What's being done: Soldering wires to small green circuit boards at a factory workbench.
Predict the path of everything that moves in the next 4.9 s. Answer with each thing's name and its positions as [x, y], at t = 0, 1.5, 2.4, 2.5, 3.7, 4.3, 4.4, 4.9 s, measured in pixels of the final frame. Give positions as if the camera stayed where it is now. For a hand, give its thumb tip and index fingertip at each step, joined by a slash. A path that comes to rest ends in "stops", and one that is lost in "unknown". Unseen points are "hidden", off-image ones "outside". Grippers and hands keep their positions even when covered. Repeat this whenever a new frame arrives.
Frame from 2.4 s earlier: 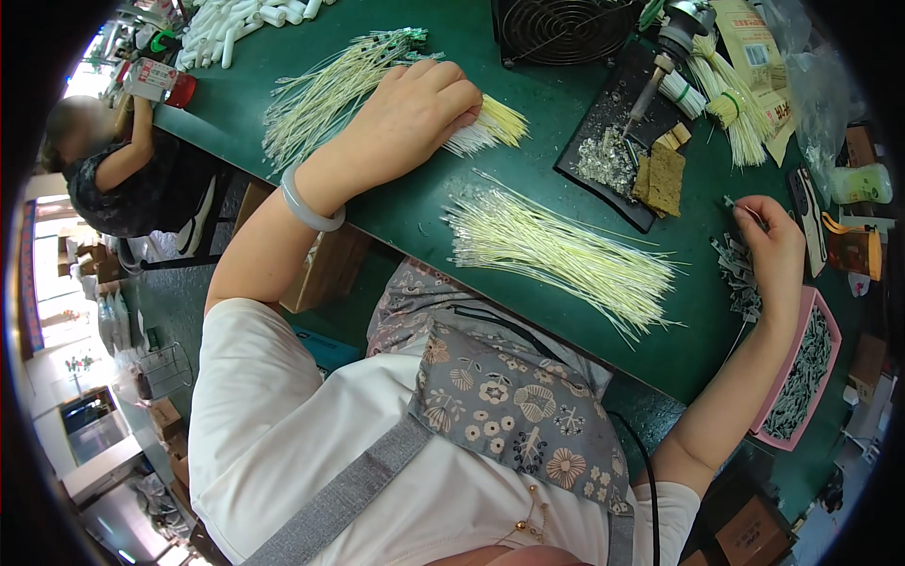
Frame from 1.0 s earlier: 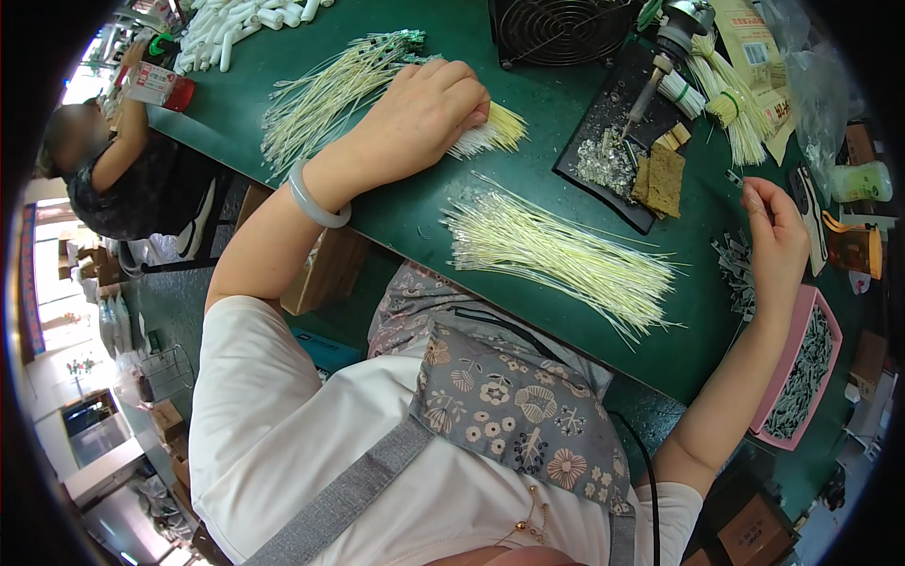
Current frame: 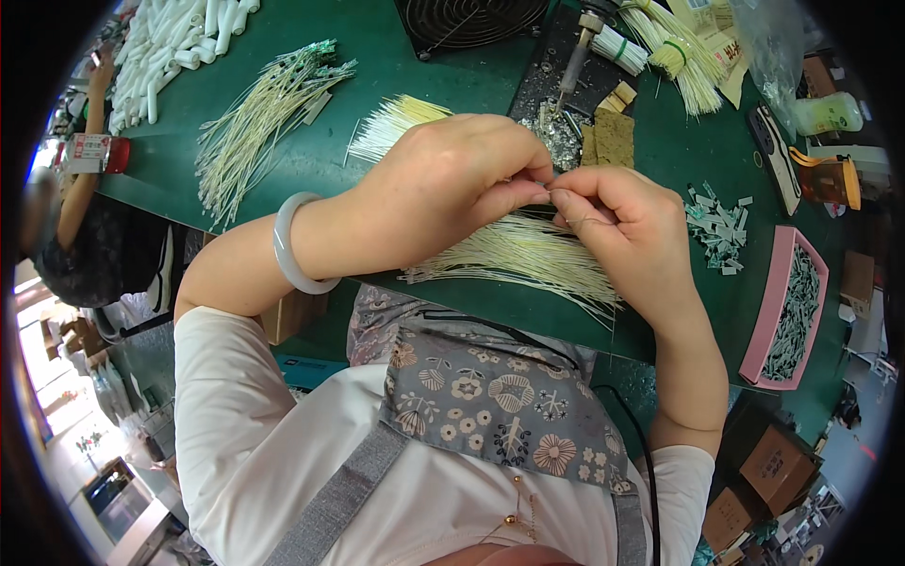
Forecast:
small green circuit board: hidden [511, 189] [549, 179] [551, 178] [573, 141] [578, 124] stops
thin silver solder wire: [594, 221] hidden hidden hidden [613, 180] [588, 142] stops
left hand: [528, 193]/[533, 171] [516, 198]/[523, 178] [517, 198]/[512, 182] [518, 197]/[513, 182] [540, 152]/[526, 143] [539, 138]/[527, 127] stops
right hand: [558, 199]/[561, 187] [556, 202]/[556, 190] [563, 187]/[559, 165] [563, 185]/[560, 162] [583, 162]/[600, 156] [584, 146]/[600, 144] stops

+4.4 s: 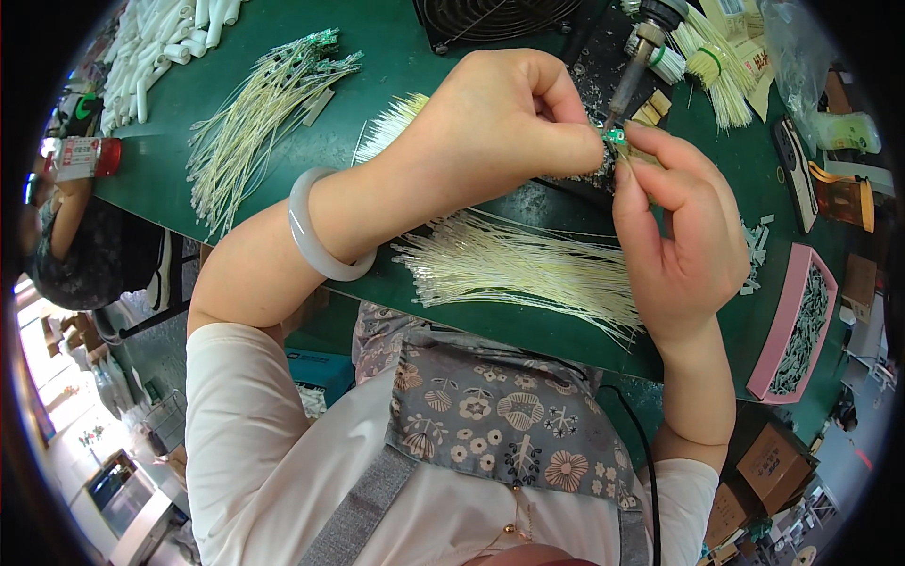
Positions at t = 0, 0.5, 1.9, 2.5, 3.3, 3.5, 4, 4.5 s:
small green circuit board: [614, 137] [614, 136] [575, 186] [530, 260] [593, 233] [584, 252] [579, 252] [587, 258]
short yellow wire: hidden hidden [554, 205] [571, 222] [596, 249] [593, 265] [590, 261] [597, 290]
long pale yellow and white lead with connector: hidden hidden hidden [495, 202] [530, 199] [536, 211] [549, 220] [544, 212]
thin silver solder wire: [626, 163] [627, 159] [633, 224] [584, 278] [639, 255] [642, 268] [631, 253] [628, 246]
left hand: [572, 148]/[559, 135] [569, 146]/[557, 132] [445, 196]/[443, 178] [437, 190]/[438, 178] [508, 210]/[496, 204] [523, 223]/[508, 222] [564, 228]/[563, 211] [573, 226]/[571, 212]
right hand: [622, 163]/[641, 167] [621, 160]/[639, 162] [611, 214]/[616, 207] [576, 265]/[582, 261] [627, 238]/[634, 227] [614, 237]/[623, 215] [607, 231]/[611, 215] [602, 226]/[604, 208]

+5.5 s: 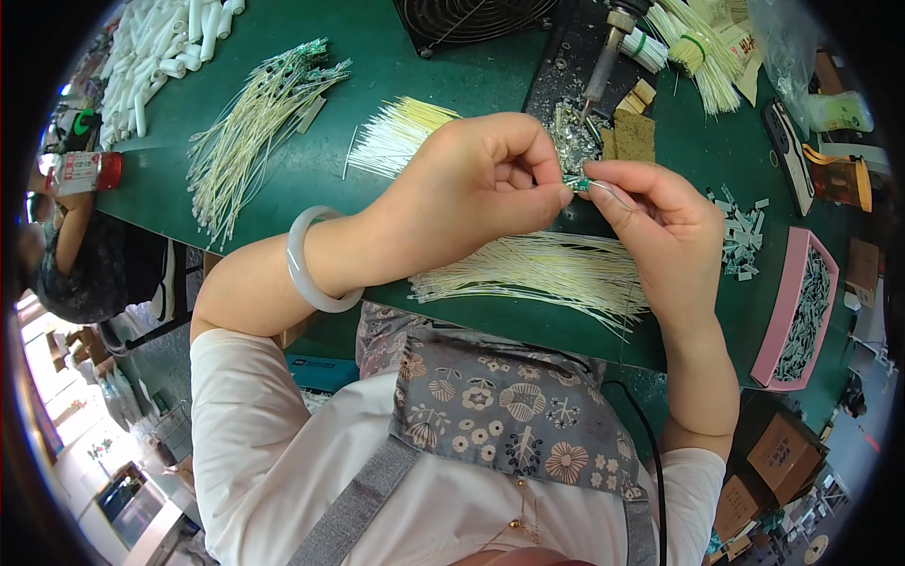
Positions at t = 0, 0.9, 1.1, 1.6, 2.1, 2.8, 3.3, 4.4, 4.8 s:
small green circuit board: [575, 184] [580, 137] [583, 133] [589, 120] [585, 130] [585, 133] [584, 135] [585, 127] [589, 126]
thin silver solder wire: [614, 195] [599, 163] [598, 159] [602, 148] [609, 158] [607, 156] [599, 155] [599, 147] [602, 148]
left hand: [559, 204]/[551, 190] [557, 150]/[543, 144] [558, 142]/[547, 138] [567, 133]/[557, 128] [560, 141]/[546, 134] [556, 149]/[540, 139] [558, 151]/[540, 144] [551, 140]/[545, 132] [552, 137]/[543, 127]
right hand: [594, 193]/[587, 166] [598, 180]/[615, 179] [601, 177]/[615, 176] [605, 166]/[619, 165] [611, 173]/[623, 172] [605, 168]/[619, 170] [603, 171]/[614, 174] [602, 162]/[615, 164] [603, 163]/[615, 162]

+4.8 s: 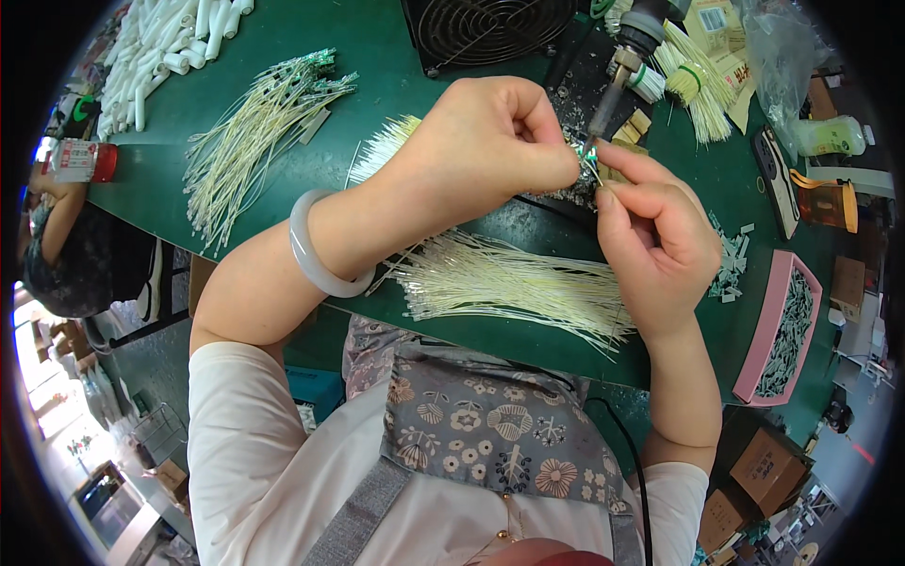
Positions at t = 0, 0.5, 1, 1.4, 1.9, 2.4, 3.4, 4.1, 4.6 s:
small green circuit board: [587, 157] [579, 165] [576, 173] [578, 176] [582, 177] [583, 178] [580, 177] [555, 241] [538, 284]
left hand: [552, 167]/[543, 156] [549, 177]/[536, 166] [556, 188]/[538, 177] [558, 193]/[542, 183] [560, 184]/[543, 176] [556, 177]/[539, 172] [554, 178]/[537, 173] [540, 245]/[522, 232] [522, 295]/[509, 286]

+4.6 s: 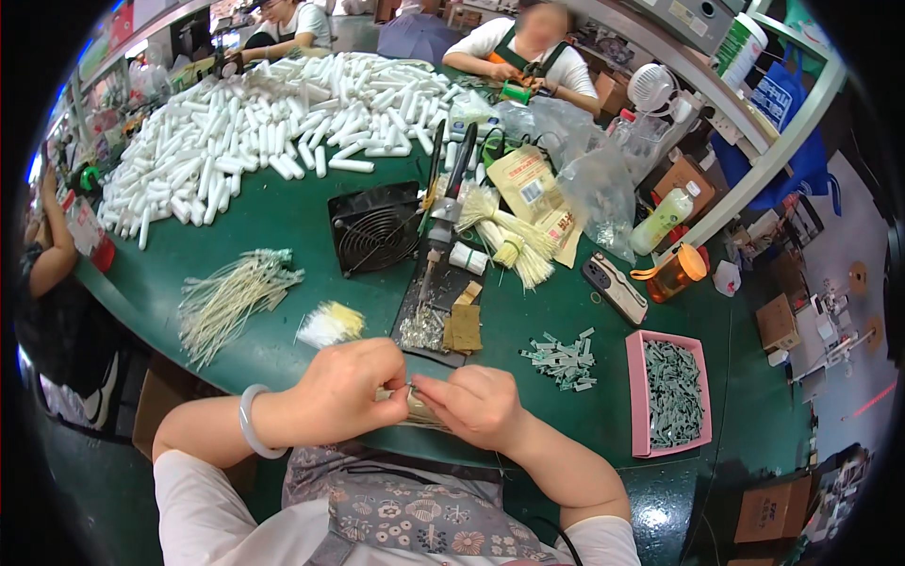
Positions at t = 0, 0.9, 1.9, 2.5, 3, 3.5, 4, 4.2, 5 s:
small green circuit board: [410, 385] [434, 356] [426, 356] [430, 352] [422, 338] [430, 330] [433, 315] [432, 312] [432, 307]
long pale yellow and white lead with connector: hidden [358, 364] [365, 382] [328, 395] [328, 395] [330, 397] [336, 385] stops
short white wire: hidden hidden [400, 350] [408, 348] [404, 336] [407, 331] [412, 319] [412, 316] hidden
thin silver solder wire: hidden [468, 382] [459, 373] [455, 361] [448, 345] [441, 337] [444, 323] [443, 320] [441, 314]
left hand: [400, 391]/[390, 382] [309, 310]/[292, 309] [398, 351]/[396, 344] [414, 355]/[411, 349] [413, 343]/[411, 338] [417, 335]/[411, 328] [419, 323]/[409, 318] [418, 319]/[408, 314] [414, 314]/[406, 308]
right hand: [431, 394]/[421, 378] [445, 367]/[439, 351] [437, 367]/[435, 349] [435, 361]/[439, 352] [449, 351]/[454, 343] [442, 344]/[449, 345] [444, 334]/[450, 332] [443, 330]/[450, 328] [442, 324]/[448, 323]

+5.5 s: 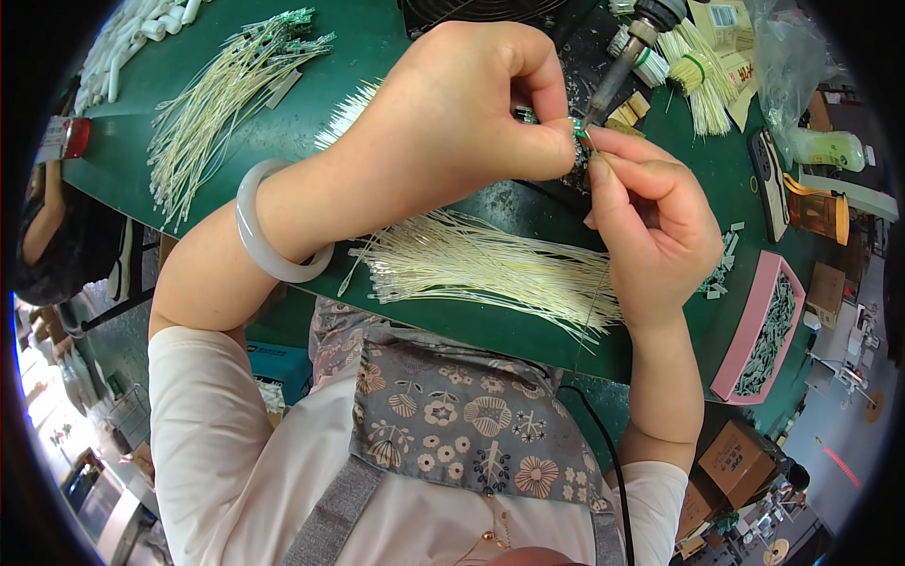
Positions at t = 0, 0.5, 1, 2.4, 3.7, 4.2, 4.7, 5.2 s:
small green circuit board: [578, 129] [574, 131] [517, 150] [523, 139] [514, 132] [524, 135] [507, 139] [516, 136]
long pale yellow and white lead with connector: [372, 241] [366, 228] [370, 222] [371, 220] [385, 208] [388, 216] [377, 212] [384, 211]
thin silver solder wire: [593, 149] [674, 163] [754, 380] [742, 400] hidden [696, 180] [818, 333] [718, 320]
left hand: [539, 135]/[530, 122] [536, 137]/[529, 124] [493, 163]/[480, 149] [499, 146]/[485, 135] [498, 139]/[486, 132] [507, 147]/[495, 139] [488, 142]/[478, 134] [499, 146]/[483, 138]
right hand: [589, 166]/[602, 170] [662, 185]/[686, 180] unknown

